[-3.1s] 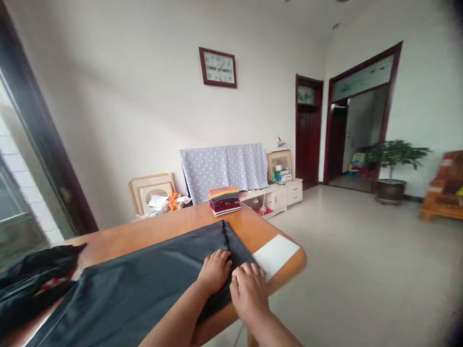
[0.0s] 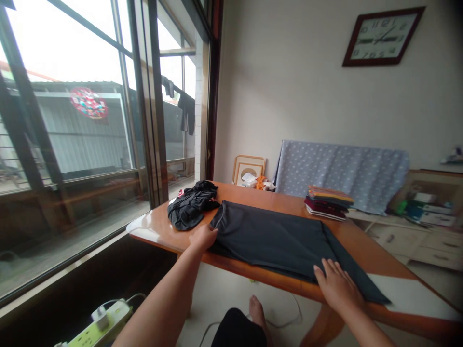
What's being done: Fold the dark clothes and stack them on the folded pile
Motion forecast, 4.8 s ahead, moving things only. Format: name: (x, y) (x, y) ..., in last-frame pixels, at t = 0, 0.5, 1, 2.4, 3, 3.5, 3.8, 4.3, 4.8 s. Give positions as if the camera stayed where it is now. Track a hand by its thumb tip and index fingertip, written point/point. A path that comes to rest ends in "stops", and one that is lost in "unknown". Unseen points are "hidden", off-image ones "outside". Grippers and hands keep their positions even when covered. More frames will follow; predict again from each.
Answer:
right hand: (319, 271)/(325, 261) (319, 268)/(325, 258) (318, 267)/(324, 258) (318, 268)/(324, 258) (319, 266)/(324, 256) (352, 272)/(346, 263) (354, 292)/(342, 271) (344, 284)/(335, 279) (344, 281)/(337, 276)

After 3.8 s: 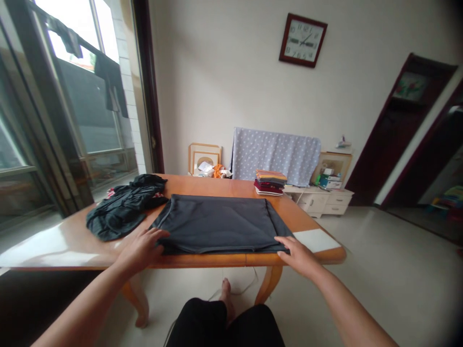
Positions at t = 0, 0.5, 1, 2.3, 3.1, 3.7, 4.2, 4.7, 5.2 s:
dark grey garment: (221, 225) (223, 228) (222, 225) (220, 220) (220, 228) (223, 218) (220, 217) (219, 215) (226, 218)
right hand: (283, 253)/(276, 239) (278, 249)/(273, 246) (278, 246)/(274, 244) (277, 229)/(274, 230) (282, 233)/(283, 237) (264, 207)/(265, 209) (257, 201)/(259, 204) (268, 206)/(267, 204) (274, 203)/(277, 209)

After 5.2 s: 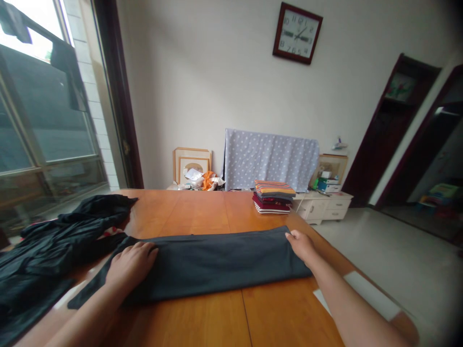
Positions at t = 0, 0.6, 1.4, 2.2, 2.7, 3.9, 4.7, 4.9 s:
dark grey garment: (217, 265) (214, 263) (215, 266) (214, 264) (216, 262) (198, 265) (198, 262) (193, 262)
left hand: (158, 249)/(155, 248) (159, 249)/(154, 246) (159, 253)/(152, 241) (197, 248)/(195, 235) (210, 251)/(203, 236) (240, 240)/(239, 232) (241, 234)/(239, 230) (243, 235)/(240, 232)
right hand: (286, 233)/(290, 241) (284, 234)/(286, 230) (266, 248)/(268, 236) unknown

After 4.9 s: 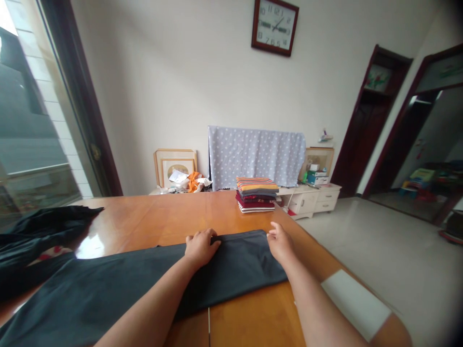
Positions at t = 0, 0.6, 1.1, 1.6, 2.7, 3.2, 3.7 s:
dark grey garment: (156, 281) (154, 282) (151, 284) (148, 284) (190, 278) (185, 279) (168, 283)
left hand: (218, 242)/(216, 238) (219, 240)/(216, 240) (219, 240)/(216, 236) (220, 237)/(216, 230) (128, 279)/(127, 262) (81, 299)/(73, 282) outside/(37, 314)
right hand: (269, 235)/(270, 224) (269, 238)/(267, 238) (259, 233)/(253, 228) (250, 244)/(253, 233) (255, 251)/(254, 238) (254, 249)/(255, 237) (256, 245)/(259, 234)

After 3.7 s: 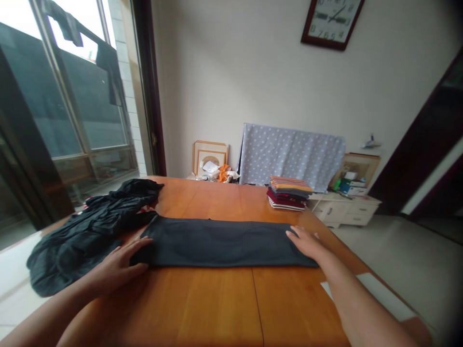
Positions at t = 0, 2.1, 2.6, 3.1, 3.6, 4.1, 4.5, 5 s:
dark grey garment: (221, 244) (221, 269) (217, 267) (221, 264) (225, 267) (231, 267) (230, 266) (227, 265)
left hand: (145, 264)/(149, 240) (151, 237)/(154, 238) (153, 234)/(146, 236) unknown
right hand: (287, 233)/(289, 226) (302, 243)/(305, 245) (303, 240)/(298, 242) (302, 236)/(305, 243) (295, 241)/(294, 237) (292, 257)/(293, 245) (290, 256)/(292, 245) (289, 254)/(293, 242)

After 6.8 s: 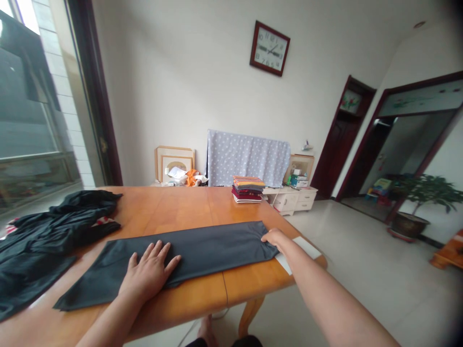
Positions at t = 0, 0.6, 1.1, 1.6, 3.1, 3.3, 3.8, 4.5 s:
dark grey garment: (192, 254) (192, 254) (183, 257) hidden (172, 260) (170, 261) stops

